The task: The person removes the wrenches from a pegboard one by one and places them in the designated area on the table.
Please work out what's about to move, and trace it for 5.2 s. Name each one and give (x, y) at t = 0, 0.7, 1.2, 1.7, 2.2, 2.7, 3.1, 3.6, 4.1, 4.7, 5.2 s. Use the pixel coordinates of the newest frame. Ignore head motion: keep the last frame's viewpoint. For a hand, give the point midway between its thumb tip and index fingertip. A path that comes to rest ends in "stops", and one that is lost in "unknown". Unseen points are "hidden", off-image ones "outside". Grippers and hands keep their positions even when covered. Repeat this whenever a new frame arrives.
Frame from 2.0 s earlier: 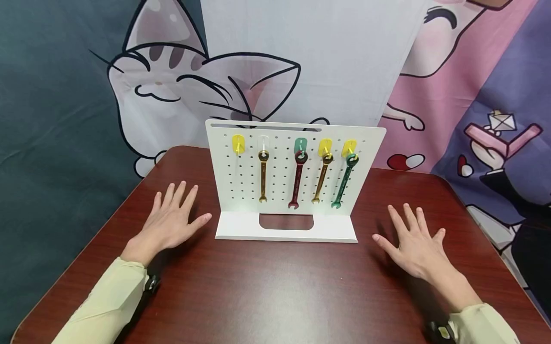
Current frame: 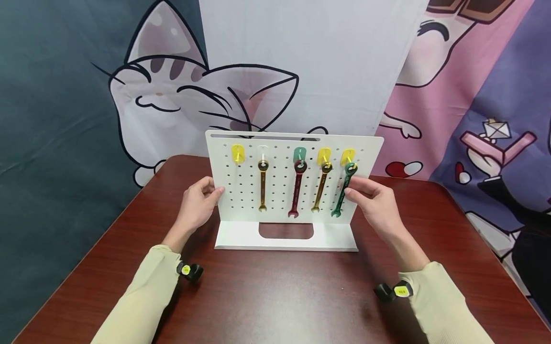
green combination wrench: (343, 189) (346, 193) (346, 198) (349, 204) (353, 207) (360, 204) (373, 202) (385, 207) (392, 211) (396, 215) (399, 216)
right hand: (347, 185) (346, 189) (345, 190) (347, 191) (352, 189) (359, 185) (374, 185) (385, 191) (393, 196) (397, 199) (401, 201)

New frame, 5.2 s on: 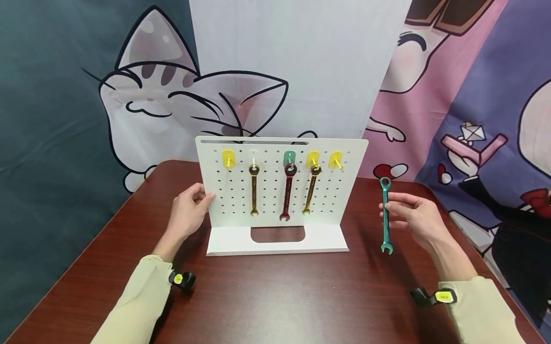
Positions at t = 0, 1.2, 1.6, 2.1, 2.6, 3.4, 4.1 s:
green combination wrench: (386, 215) (398, 221) (402, 222) (408, 224) (411, 226) (412, 230) (412, 231)
right hand: (386, 200) (397, 208) (401, 209) (406, 211) (407, 213) (411, 219) (413, 222)

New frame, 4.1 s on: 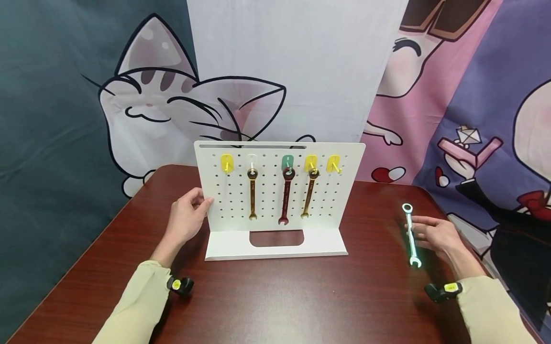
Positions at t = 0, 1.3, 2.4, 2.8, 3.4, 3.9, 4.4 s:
right hand: (412, 225) (411, 230) (411, 234) (411, 232) (418, 230) (409, 223) (394, 212)

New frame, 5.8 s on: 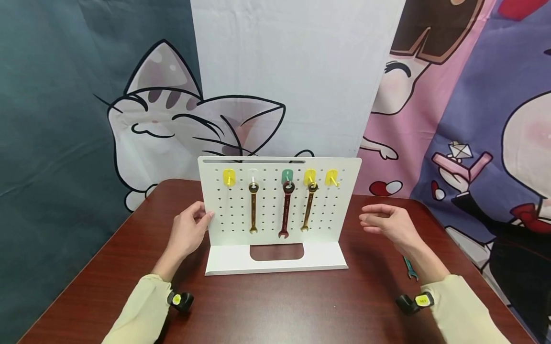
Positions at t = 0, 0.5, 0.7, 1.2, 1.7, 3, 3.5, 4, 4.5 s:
right hand: (362, 215) (350, 212) (346, 211) (341, 210) (337, 209) (321, 206) (316, 206) (311, 207) (310, 208)

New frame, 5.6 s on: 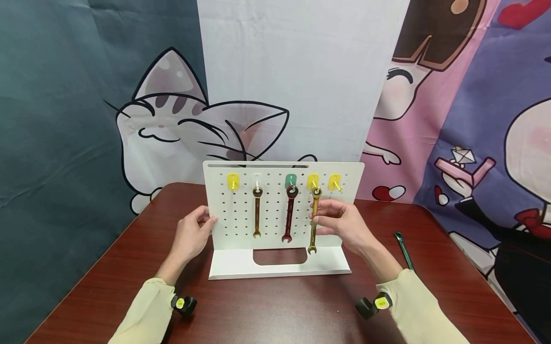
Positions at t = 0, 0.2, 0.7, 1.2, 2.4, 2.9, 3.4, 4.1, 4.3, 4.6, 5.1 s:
gold combination wrench: (314, 221) (314, 222) (316, 224) (316, 225) (319, 222) (325, 224) (330, 228) (336, 234) (338, 236) (339, 237) (343, 239)
right hand: (313, 215) (313, 215) (313, 216) (314, 217) (316, 213) (322, 215) (326, 219) (334, 225) (336, 226) (337, 227) (341, 228)

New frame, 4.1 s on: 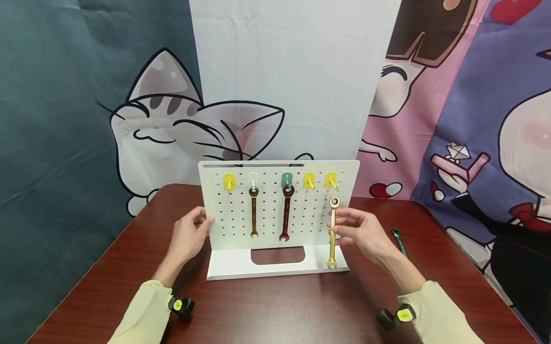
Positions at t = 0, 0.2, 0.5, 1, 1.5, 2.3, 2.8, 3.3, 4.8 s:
gold combination wrench: (333, 232) (335, 234) (336, 235) (340, 237) (347, 239) (352, 240) (356, 240) (360, 240) (374, 243)
right hand: (331, 223) (332, 224) (334, 225) (338, 226) (344, 229) (349, 230) (353, 231) (356, 230) (369, 232)

